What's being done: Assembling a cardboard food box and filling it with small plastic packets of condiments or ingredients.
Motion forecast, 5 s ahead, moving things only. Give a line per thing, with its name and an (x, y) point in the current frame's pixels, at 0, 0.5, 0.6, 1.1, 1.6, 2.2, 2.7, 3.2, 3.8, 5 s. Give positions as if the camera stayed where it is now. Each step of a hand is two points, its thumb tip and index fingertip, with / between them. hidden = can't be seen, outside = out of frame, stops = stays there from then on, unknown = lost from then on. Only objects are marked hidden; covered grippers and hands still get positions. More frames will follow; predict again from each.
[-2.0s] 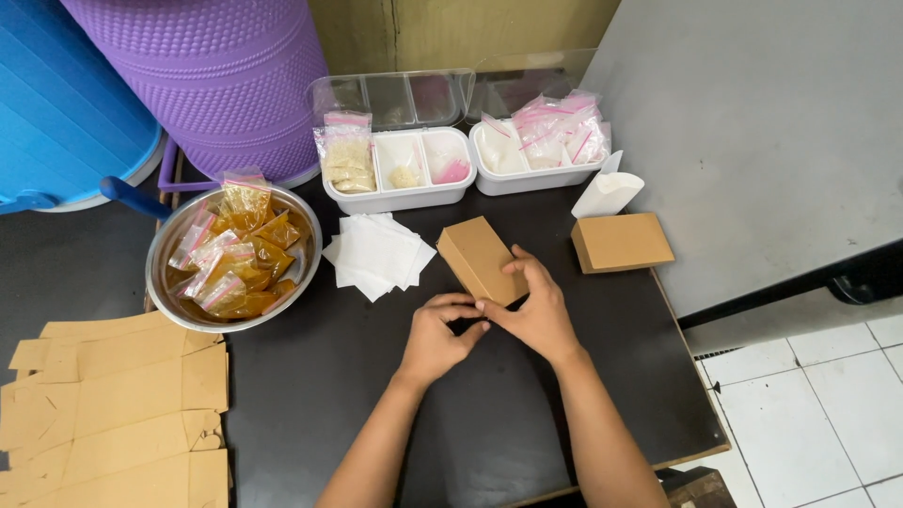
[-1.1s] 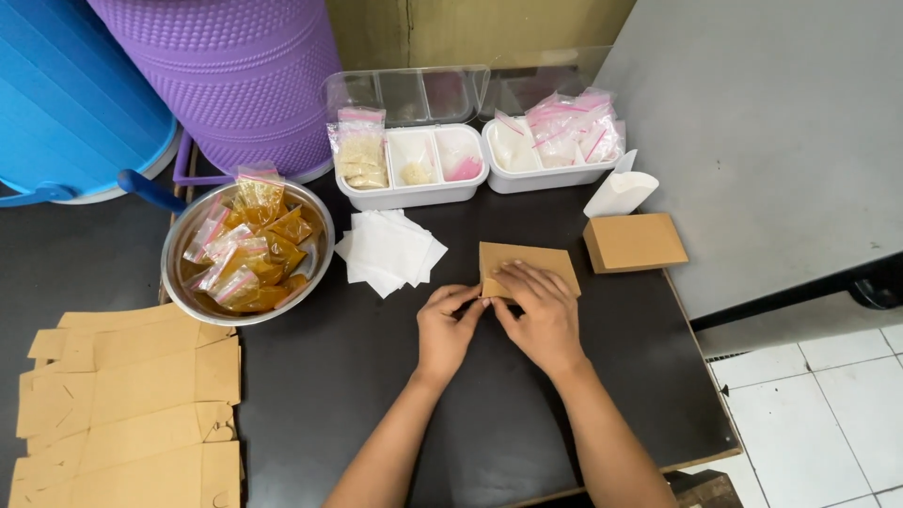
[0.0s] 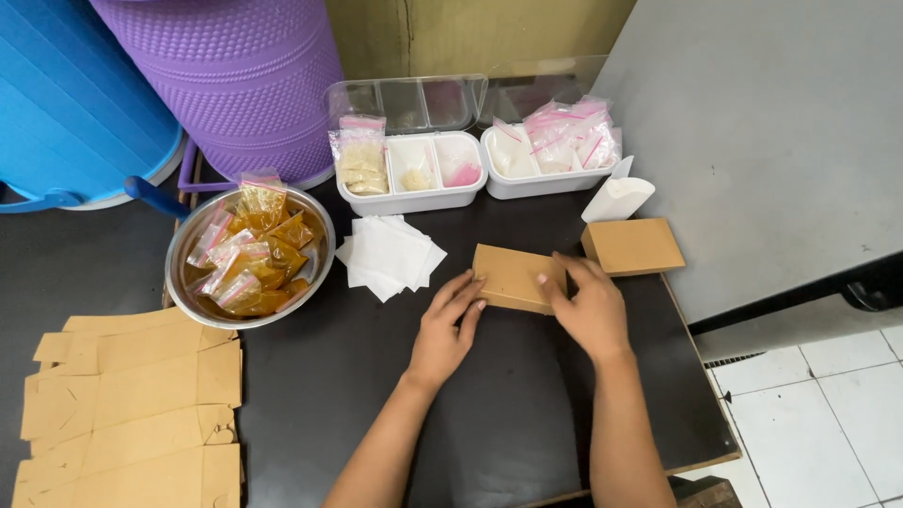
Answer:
folded brown cardboard box: (518, 278) (497, 302) (495, 301) (500, 299) (501, 295) (513, 286) (606, 254) (659, 227) stops
flat cardboard box blank: (134, 412) (134, 412) (134, 412) (134, 412) (134, 412) (134, 412) (134, 412) (134, 412) (134, 412) (109, 494)
left hand: (478, 302)/(483, 279) (463, 301)/(446, 289) (466, 304)/(452, 303) (468, 295)/(457, 296) (468, 292)/(454, 283) (484, 321)/(461, 275) (583, 293)/(558, 271) (633, 250)/(609, 236) (576, 271)/(575, 260) (190, 489)/(187, 478)
right hand: (543, 278)/(555, 255) (521, 312)/(539, 282) (519, 313)/(540, 291) (515, 298)/(530, 292) (523, 282)/(533, 269) (541, 291)/(553, 271) (651, 256)/(645, 258) (689, 240)/(696, 244) (692, 254)/(674, 257) (247, 484)/(240, 445)

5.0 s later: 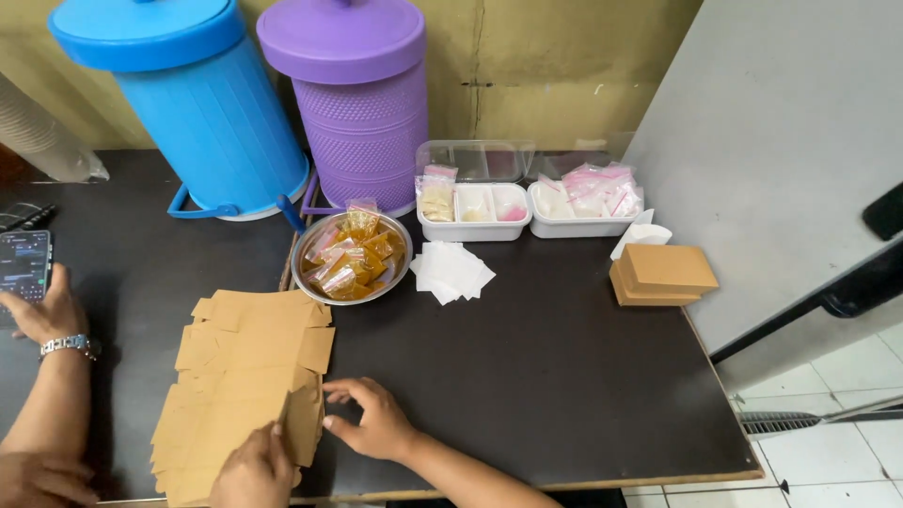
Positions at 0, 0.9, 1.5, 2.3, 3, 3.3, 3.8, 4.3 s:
flat cardboard box blank: (243, 395) (550, 382) (521, 380) (504, 387) (501, 381) (501, 383) (494, 385) (492, 382)
left hand: (277, 429)/(273, 424) (475, 374)/(474, 349) (480, 337)/(483, 317) (483, 340)/(482, 321) (451, 320)/(457, 300) (456, 322)/(469, 314) (467, 355)/(475, 320) (483, 353)/(476, 317)
right hand: (327, 419)/(326, 388) (601, 345)/(596, 327) (553, 360)/(585, 301) (491, 351)/(488, 319) (516, 327)/(513, 301) (521, 324)/(524, 322) (515, 360)/(497, 325) (484, 352)/(474, 319)

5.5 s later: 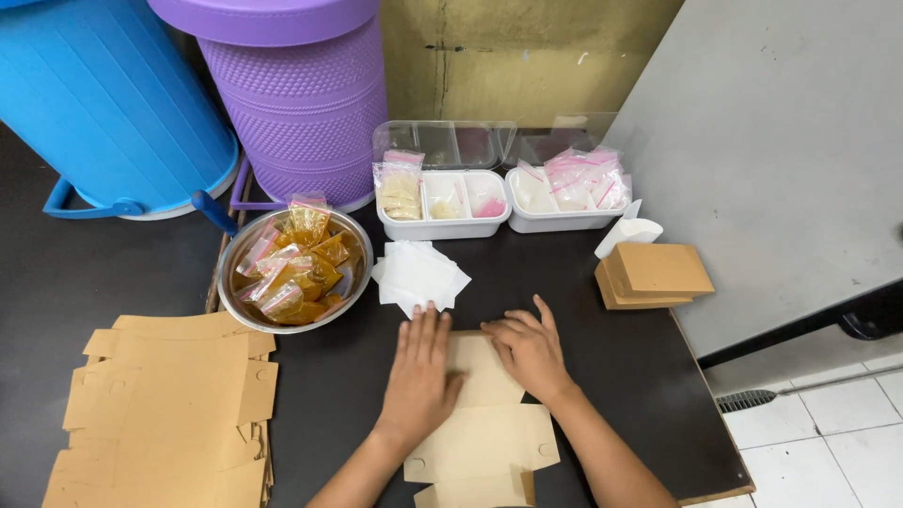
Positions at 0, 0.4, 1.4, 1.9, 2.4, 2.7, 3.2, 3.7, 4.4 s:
left hand: (465, 371)/(448, 316) (492, 425)/(491, 391) (484, 420)/(513, 411) (469, 393)/(458, 350) (466, 392)/(445, 349) (465, 392)/(428, 346) (495, 421)/(487, 366) (483, 437)/(472, 358) (459, 423)/(461, 351)
right hand: (492, 335)/(481, 327) (503, 320)/(491, 314) (491, 439)/(485, 393) (473, 394)/(459, 352) (475, 387)/(467, 350) (507, 375)/(507, 348) (506, 377)/(487, 352) (486, 399)/(493, 345) (542, 370)/(521, 330)

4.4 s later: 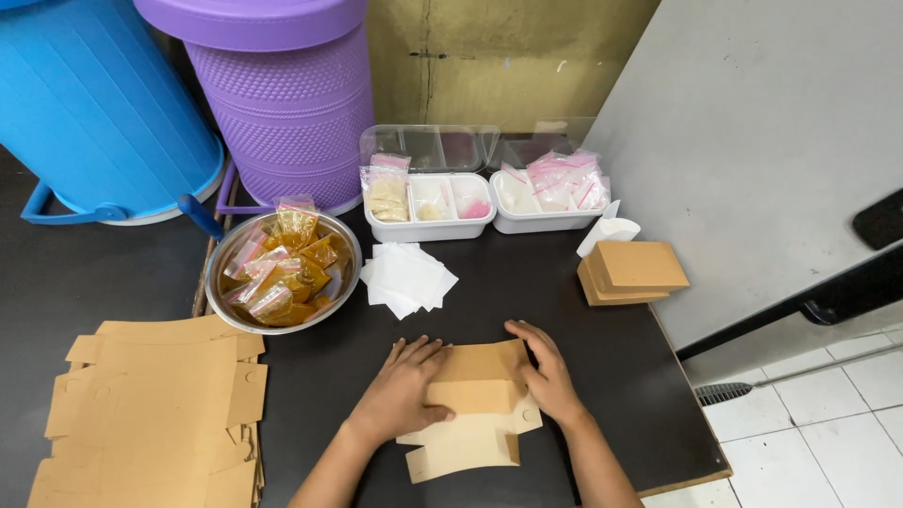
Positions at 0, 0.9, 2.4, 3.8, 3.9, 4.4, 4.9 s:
flat cardboard box blank: (467, 409) (462, 410) (460, 387) (463, 388) (464, 387) (466, 396) (466, 396)
left hand: (450, 419)/(450, 348) (429, 341)/(437, 341) (512, 464)/(517, 421) (440, 463)/(463, 378) (413, 446)/(463, 383) (472, 400)/(456, 350) (457, 388)/(452, 342)
right hand: (529, 365)/(508, 326) (486, 382)/(502, 341) (504, 399)/(495, 392) (524, 426)/(511, 415) (527, 421)/(513, 417) (501, 417)/(507, 418) (454, 385)/(459, 340)

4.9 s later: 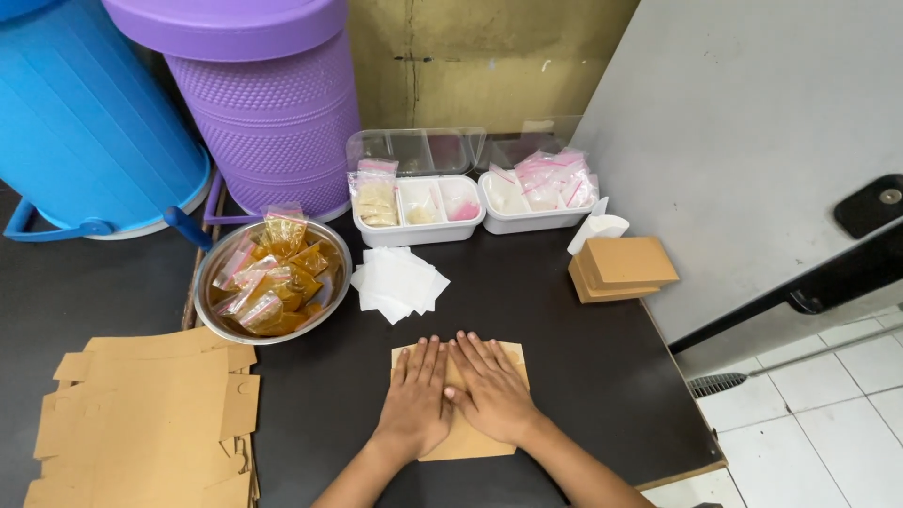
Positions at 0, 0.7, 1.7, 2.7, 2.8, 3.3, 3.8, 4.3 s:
flat cardboard box blank: (460, 399) (461, 400) (464, 393) (472, 351) (482, 359) (479, 426) (473, 436) (472, 434)
left hand: (451, 392)/(444, 346) (450, 383)/(441, 342) (429, 360)/(434, 361) (458, 376)/(469, 352) (440, 373)/(450, 347) (425, 370)/(430, 342) (406, 380)/(439, 367) (458, 398)/(455, 356)
right hand: (447, 388)/(451, 344) (455, 377)/(453, 339) (560, 327)/(547, 327) (508, 353)/(504, 332) (519, 350)/(512, 337) (503, 352)/(500, 338) (538, 356)/(514, 355) (455, 405)/(457, 355)

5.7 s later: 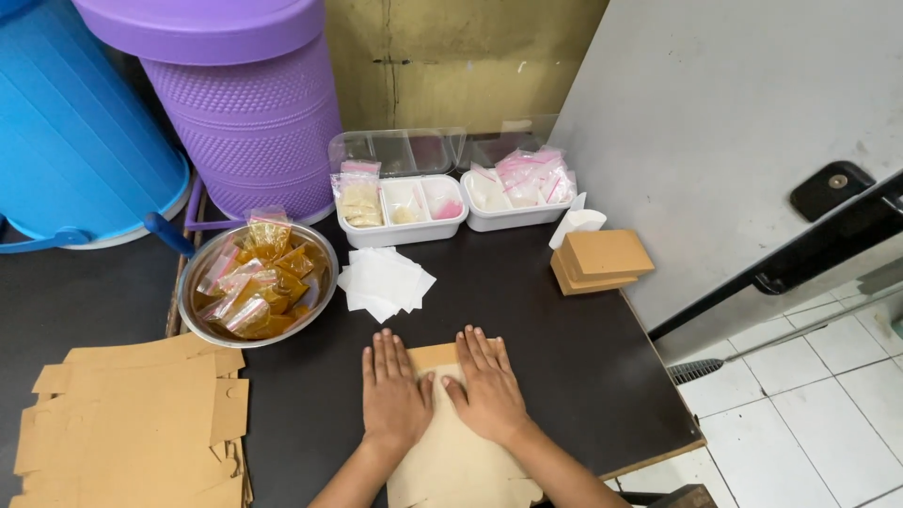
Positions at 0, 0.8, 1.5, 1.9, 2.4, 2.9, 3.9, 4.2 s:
flat cardboard box blank: (454, 429) (454, 429) (456, 430) (454, 431) (457, 416) (461, 396) (458, 418) (456, 421)
left hand: (431, 373)/(398, 337) (437, 384)/(427, 344) (458, 383)/(450, 345) (416, 381)/(391, 348) (409, 344)/(404, 341) (414, 326)/(407, 335) (430, 341)/(417, 353) (423, 348)/(411, 354)
right hand: (445, 378)/(459, 336) (450, 375)/(446, 342) (462, 380)/(453, 346) (461, 377)/(451, 346) (492, 337)/(507, 305) (513, 294)/(489, 305) (483, 332)/(486, 329) (484, 331)/(488, 329)

